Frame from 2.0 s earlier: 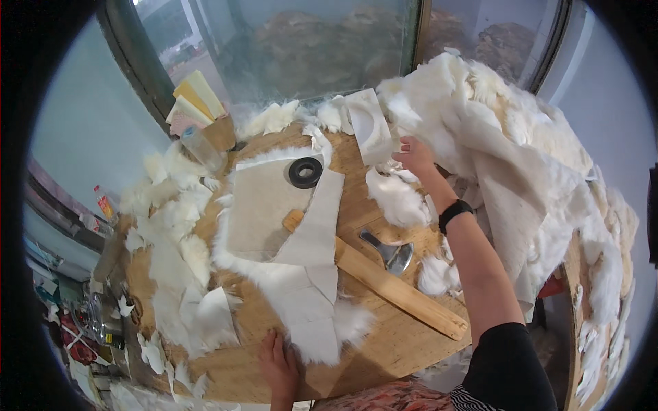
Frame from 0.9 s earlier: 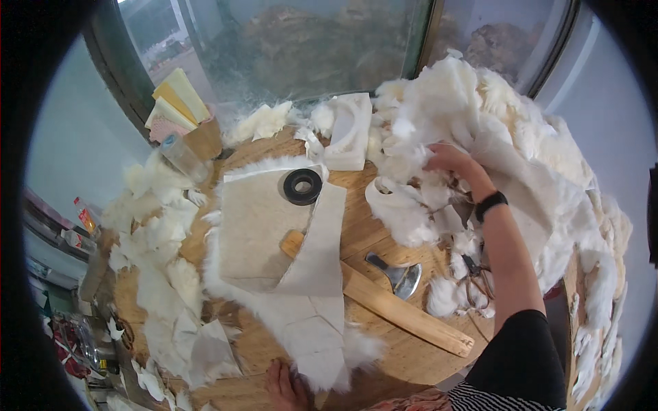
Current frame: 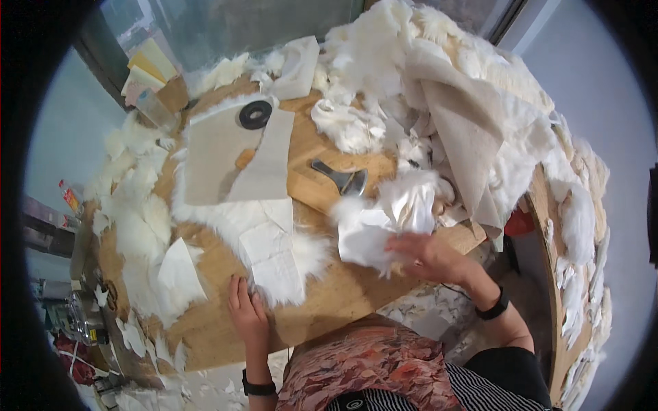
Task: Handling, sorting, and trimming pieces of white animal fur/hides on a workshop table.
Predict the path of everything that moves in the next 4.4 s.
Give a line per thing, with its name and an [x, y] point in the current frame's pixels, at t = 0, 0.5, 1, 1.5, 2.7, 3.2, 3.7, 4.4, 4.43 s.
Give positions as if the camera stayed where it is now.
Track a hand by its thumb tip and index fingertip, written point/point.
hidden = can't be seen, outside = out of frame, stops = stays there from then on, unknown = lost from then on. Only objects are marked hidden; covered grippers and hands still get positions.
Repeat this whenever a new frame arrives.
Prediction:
white fur scrap with a thin tail strip: [347, 126] [347, 126] [347, 126] [334, 134] [283, 300] [288, 280] [284, 294] [306, 319] [308, 319]
broad white fur piece: [382, 226] [387, 242] [430, 165] [442, 155] stops
left hand: [254, 297]/[242, 282] [254, 295]/[242, 279] [254, 297]/[243, 282] [256, 298]/[245, 284] [266, 278]/[268, 261] [254, 283]/[253, 280] [268, 294]/[266, 284] [289, 305]/[286, 297] [290, 306]/[287, 300]
right hand: [408, 261]/[396, 250] [416, 232]/[412, 225] [423, 122]/[414, 112] [344, 124]/[345, 123] [304, 276]/[287, 271] [358, 254]/[354, 257] [304, 291]/[297, 282] [332, 293]/[325, 286] [336, 292]/[331, 284]

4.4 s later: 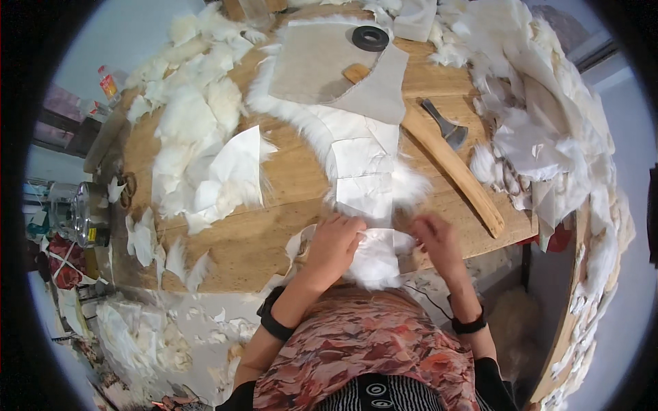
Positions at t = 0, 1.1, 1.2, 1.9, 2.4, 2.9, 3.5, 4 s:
white fur scrap with a thin tail strip: [376, 256] [366, 245] [368, 245] [363, 242] [364, 239] [360, 251] [360, 252] [366, 238]
left hand: [360, 236]/[359, 229] [363, 258]/[359, 221] [364, 258]/[359, 219] [371, 265]/[353, 212] [371, 256]/[345, 205] [342, 286]/[322, 293] [349, 226]/[339, 224] [361, 263]/[364, 242]
right hand: [410, 235]/[405, 226] [393, 228]/[399, 232] [398, 227]/[403, 231] [394, 246]/[394, 239] [384, 275]/[397, 266] [388, 234]/[391, 229] [389, 224]/[395, 224] [391, 219]/[398, 221]

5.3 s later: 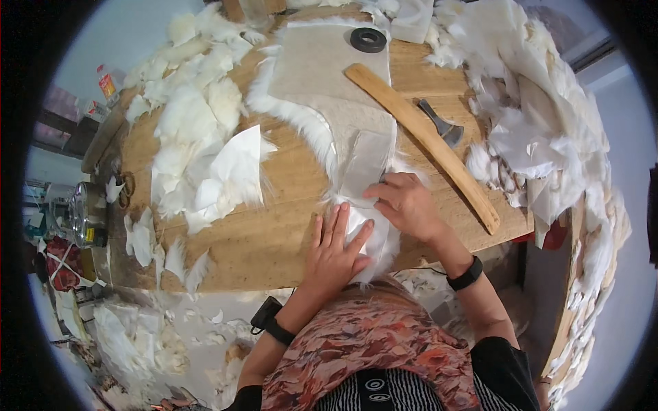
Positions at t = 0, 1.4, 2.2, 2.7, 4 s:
white fur scrap with a thin tail strip: [370, 242] [352, 276] [359, 245] [370, 247] [369, 239]
beige pattern template: [339, 87] [342, 105] [347, 71] stops
left hand: [367, 261]/[371, 225] [323, 258]/[328, 244] [336, 255]/[346, 234] [355, 232]/[366, 212] [374, 248]/[350, 218]
right hand: [380, 206]/[373, 191] [374, 233]/[368, 231] [373, 223]/[377, 213] [386, 224]/[394, 224] [446, 43]/[446, 42]

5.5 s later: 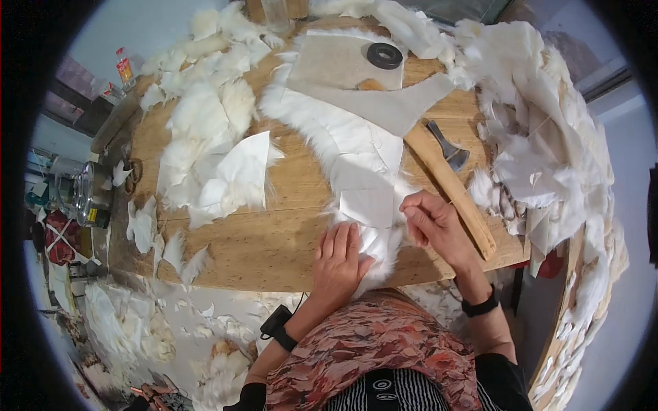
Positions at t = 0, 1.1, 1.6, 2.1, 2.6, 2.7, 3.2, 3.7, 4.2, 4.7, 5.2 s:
white fur scrap with a thin tail strip: [376, 255] [356, 259] [356, 258] [356, 258] [360, 255] [362, 254] [362, 254] [357, 258] [355, 258] [354, 259] [363, 252]
sewing needle with thread: [402, 211] [358, 218] [358, 218] [358, 217] [367, 196] [355, 202] [358, 208] [352, 216] [352, 214] [347, 210] [428, 176]
left hand: [369, 259]/[355, 227] [342, 225]/[343, 218] [343, 219]/[347, 212] [345, 221]/[348, 213] [343, 216]/[343, 214] stops
right hand: [410, 209]/[406, 210] [361, 229]/[366, 210] [362, 226]/[365, 212] [363, 223]/[366, 212] [373, 200]/[371, 196] [368, 202]/[367, 200] [365, 205]/[365, 203] [358, 224]/[361, 208] [358, 222]/[342, 186] [363, 223]/[357, 211] [453, 178]/[447, 178]

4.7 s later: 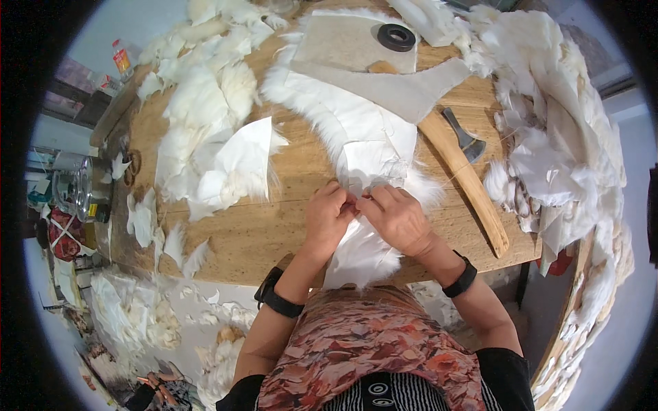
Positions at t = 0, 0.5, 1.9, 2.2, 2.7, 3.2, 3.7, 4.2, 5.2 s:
white fur scrap with a thin tail strip: [362, 254] [372, 246] [377, 245] [377, 246] [369, 243] [368, 250] [372, 256] [382, 245] [374, 249]
sewing needle with thread: [356, 202] [443, 168] [421, 247] [423, 277] [382, 249] [372, 239] [372, 242] [472, 184] [385, 234]
left hand: [358, 209]/[351, 205] [356, 209]/[353, 208] [356, 211]/[354, 211] [356, 214]/[354, 211] [359, 214]/[358, 207] [369, 210]/[367, 196] [366, 211]/[365, 206] [356, 209]/[356, 206] [355, 213]/[356, 210]
right hand: [373, 216]/[366, 204] [470, 172]/[463, 171] [429, 249]/[431, 244] [435, 281]/[431, 278] [389, 258]/[387, 253] [381, 243]/[382, 239] [379, 245]/[382, 244] [468, 193]/[465, 191] [391, 238]/[390, 238]

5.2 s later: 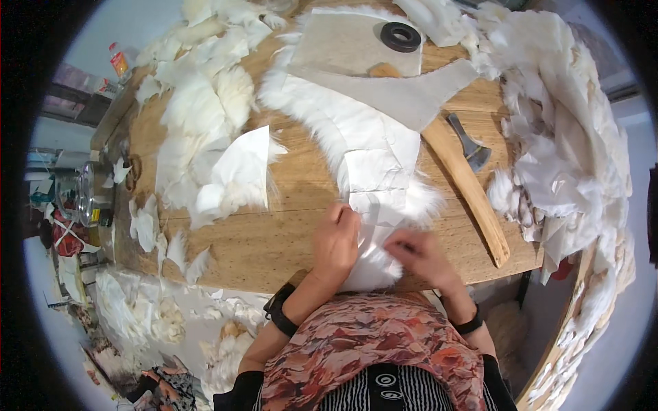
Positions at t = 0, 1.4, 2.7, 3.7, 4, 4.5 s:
sewing needle with thread: [383, 245] [375, 237] [445, 225] [475, 237] [512, 221] [521, 197]
left hand: [355, 223]/[355, 220] [373, 245]/[377, 236] [356, 227]/[365, 222] [422, 253]/[417, 252] [373, 267]/[373, 271] [349, 266]/[347, 261]
right hand: [389, 249]/[389, 248] [387, 243]/[387, 240] [465, 228]/[454, 236] [504, 241]/[492, 240] [530, 216]/[528, 219] [548, 177]/[544, 176]

